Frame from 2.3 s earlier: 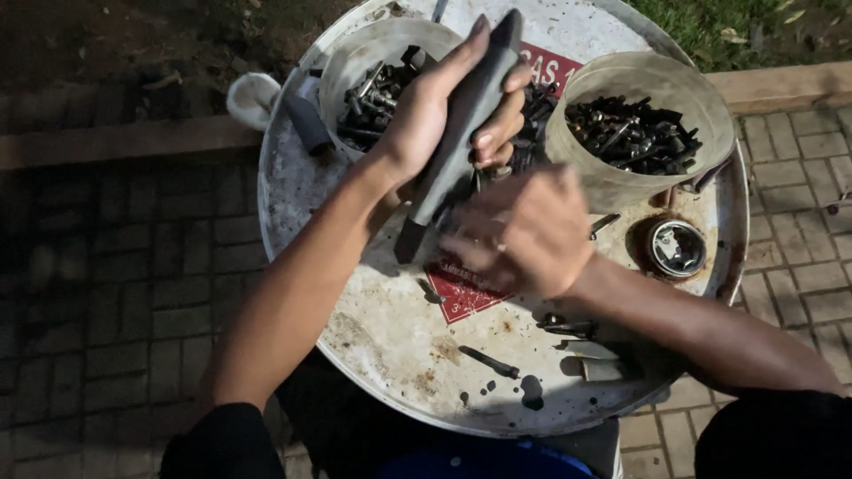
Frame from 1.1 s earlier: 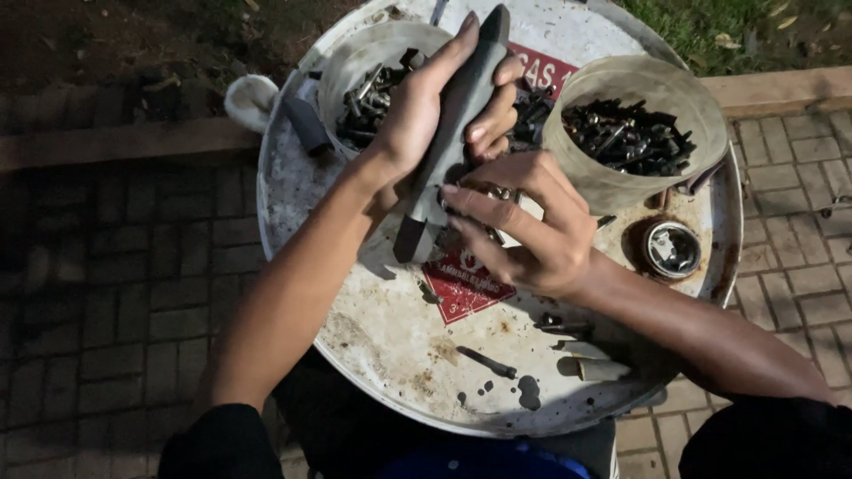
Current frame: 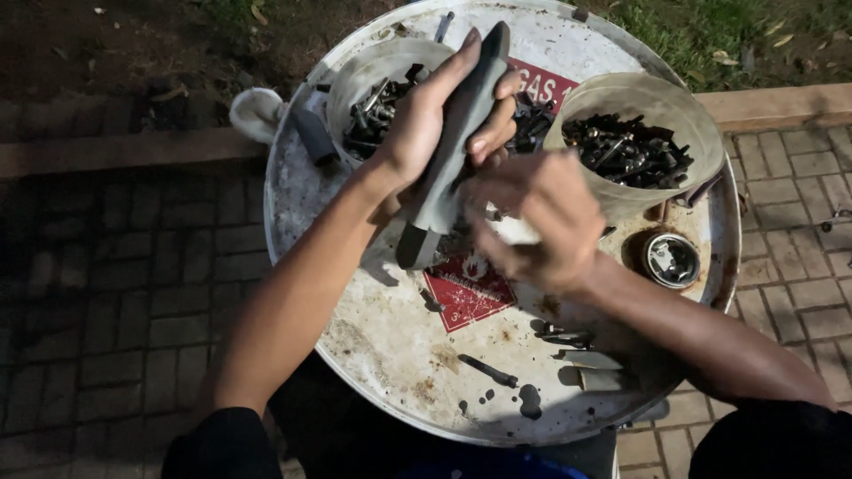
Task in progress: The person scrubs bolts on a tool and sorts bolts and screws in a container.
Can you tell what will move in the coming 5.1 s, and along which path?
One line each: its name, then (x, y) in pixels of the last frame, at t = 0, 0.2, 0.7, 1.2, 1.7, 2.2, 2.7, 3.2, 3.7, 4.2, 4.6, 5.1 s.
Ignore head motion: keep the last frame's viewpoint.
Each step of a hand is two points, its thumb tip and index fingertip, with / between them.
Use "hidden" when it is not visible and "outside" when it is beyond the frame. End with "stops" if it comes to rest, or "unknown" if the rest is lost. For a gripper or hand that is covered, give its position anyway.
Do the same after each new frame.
wire brush wrapped in gray sandpaper: (454, 146) (459, 150) (460, 166) (463, 182) (464, 189) (466, 198) (456, 201) (459, 206) (452, 202) (457, 202) (456, 198) (466, 201)
dark metal bolt: hidden hidden hidden hidden hidden (534, 145) (499, 206) (499, 205) (500, 204) (513, 182) (524, 165) (538, 143)
left hand: (476, 45)/(502, 103) (487, 52)/(508, 115) (502, 73)/(540, 110) (508, 83)/(520, 77) (513, 94)/(542, 110) (513, 98)/(532, 91) (517, 106)/(532, 144) (521, 105)/(520, 151) (522, 107)/(488, 155) (537, 98)/(537, 125) (543, 96)/(548, 125) (535, 102)/(548, 136)
right hand: (481, 202)/(481, 206) (447, 249)/(446, 244) (498, 192)/(492, 196) (521, 160)/(519, 167) (517, 179)/(503, 196) (537, 151)/(543, 141) (499, 196)/(496, 193) (528, 163)/(535, 159) (509, 192)/(492, 191) (511, 172)/(524, 172) (486, 209)/(487, 201) (538, 153)/(542, 139)

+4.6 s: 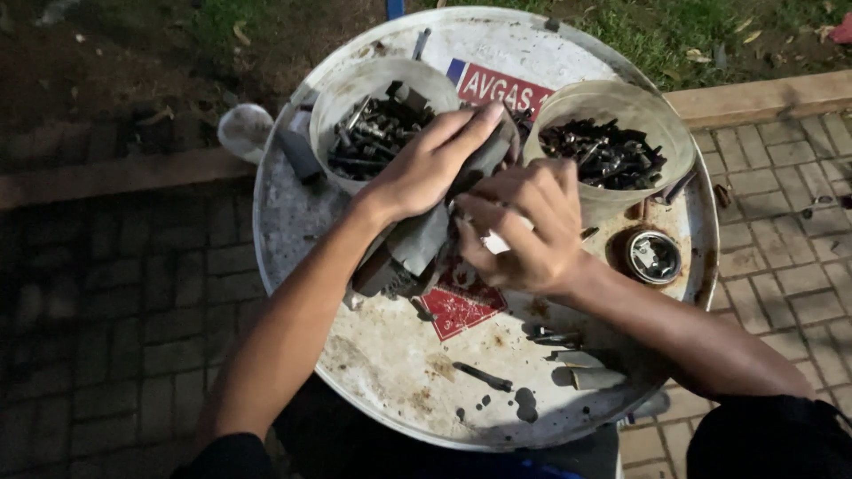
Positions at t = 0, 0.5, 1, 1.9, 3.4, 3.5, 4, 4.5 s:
wire brush wrapped in gray sandpaper: (439, 209) (449, 211) (442, 210) (450, 206) (432, 159) (435, 161) (456, 126) (451, 102)
dark metal bolt: (501, 174) (513, 153) hidden hidden hidden hidden hidden hidden
left hand: (514, 109)/(524, 134) (508, 114)/(524, 145) (509, 103)/(524, 114) (499, 102)/(524, 122) (373, 45)/(438, 48) (377, 43)/(438, 51) (432, 54)/(405, 8) (427, 57)/outside
right hand: (469, 218)/(469, 211) (513, 162)/(517, 149) (479, 202)/(474, 192) (432, 269)/(430, 266) (452, 250)/(499, 251) (444, 255)/(455, 252) (498, 180)/(473, 179) (492, 168)/(469, 152)

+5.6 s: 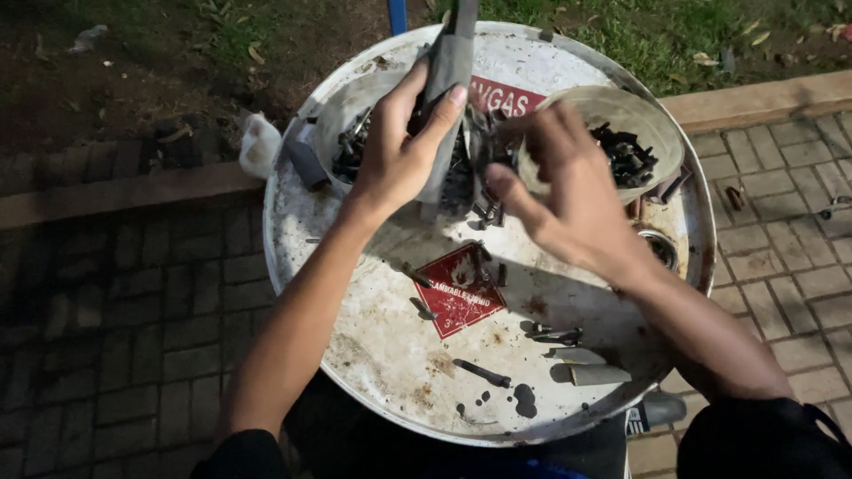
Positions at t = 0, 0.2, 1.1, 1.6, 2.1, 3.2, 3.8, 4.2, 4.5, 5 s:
wire brush wrapped in gray sandpaper: (446, 106) (456, 127) (486, 160) (510, 143) (469, 107) (469, 125) (462, 128) stops
dark metal bolt: hidden hidden hidden hidden hidden (548, 69) (505, 94) (506, 115) (505, 113) (510, 110)
left hand: (459, 96)/(468, 67) (479, 116)/(486, 85) (501, 170)/(501, 71) (502, 175)/(492, 190) (472, 125)/(457, 151) (476, 141)/(457, 149) (479, 144)/(457, 161) (471, 151)/(449, 172) (471, 149)/(443, 179) (470, 149)/(431, 184)
right hand: (495, 170)/(501, 150) (548, 152)/(529, 119) (505, 152)/(512, 140) (544, 113)/(545, 110) (545, 121)/(540, 96) (538, 88)/(563, 48) (511, 104)/(512, 98) (507, 122)/(506, 107) (505, 122)/(507, 106) (505, 120)/(522, 104)

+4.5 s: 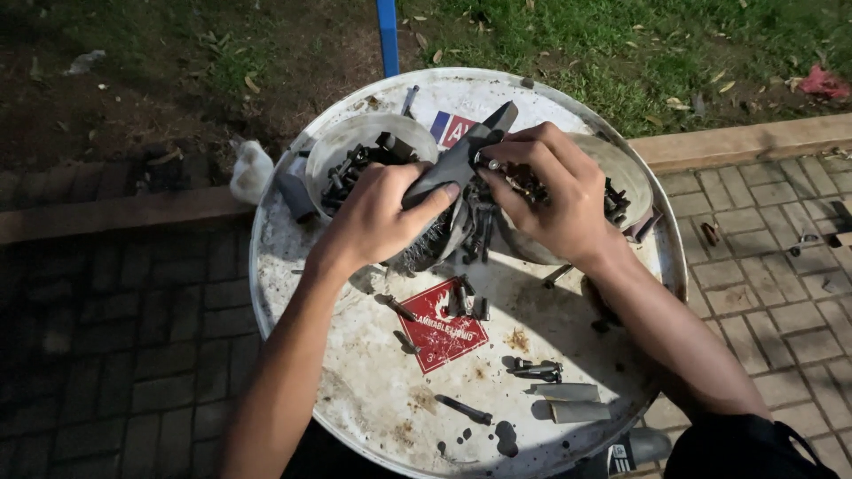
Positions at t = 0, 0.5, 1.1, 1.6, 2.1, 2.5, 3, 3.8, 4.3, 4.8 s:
dark metal bolt: (487, 161) (493, 158) (503, 147) (493, 158) (478, 175) (510, 144) (487, 162) (498, 163) (479, 176) (487, 173)
left hand: (455, 194)/(429, 220) (454, 193)/(416, 225) (454, 196)/(415, 230) (455, 200)/(418, 230) (454, 201)/(416, 227) (449, 193)/(430, 221) (449, 198)/(433, 223) (456, 200)/(416, 230) stops
right hand: (487, 168)/(489, 155) (488, 167)/(503, 153) (499, 159)/(514, 148) (486, 168)/(502, 156) (466, 180)/(487, 174) (507, 149)/(515, 135) (486, 170)/(494, 156) (497, 170)/(502, 157) (490, 184)/(493, 174) (472, 187)/(489, 168)

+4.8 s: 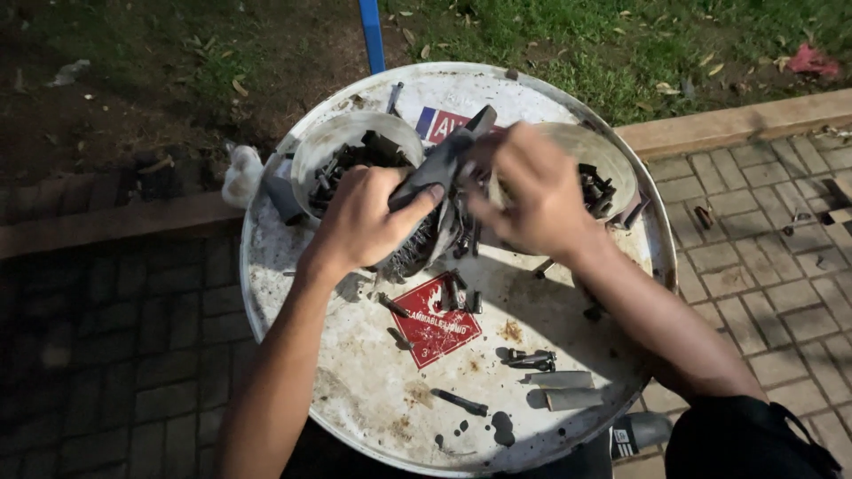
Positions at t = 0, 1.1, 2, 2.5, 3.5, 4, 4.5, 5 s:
dark metal bolt: (467, 168) (475, 154) (476, 155) (475, 152) (459, 177) (470, 157) (475, 151) (493, 137)
right hand: (453, 182)/(469, 162) (468, 165)/(478, 153) (469, 163)/(481, 153) (465, 159)/(477, 153) (453, 188)/(465, 177) (468, 165)/(480, 158) (472, 159)/(486, 149) (490, 139)/(493, 133)

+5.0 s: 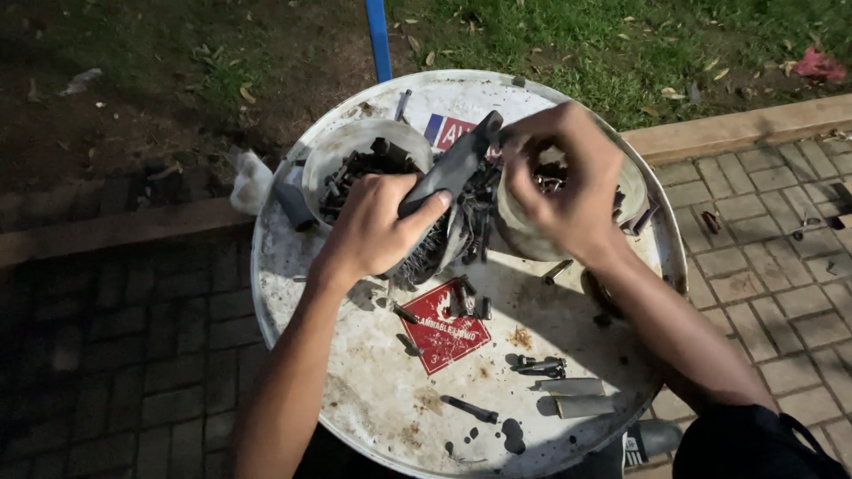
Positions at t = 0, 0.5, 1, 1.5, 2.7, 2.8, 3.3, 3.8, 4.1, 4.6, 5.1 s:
dark metal bolt: (503, 144) (476, 169) (484, 155) (475, 161) (477, 172) (488, 159) (464, 190) (481, 172) (482, 169) (488, 167) (459, 192)
right hand: (500, 146)/(503, 140) (463, 175)/(471, 159) (478, 166)/(492, 153) (473, 172)/(484, 160) (467, 183)/(479, 170) (482, 169)/(492, 159) (461, 199)/(467, 187) (475, 181)/(484, 170) (476, 173)/(487, 165) (475, 162)/(487, 159) (456, 199)/(468, 195)

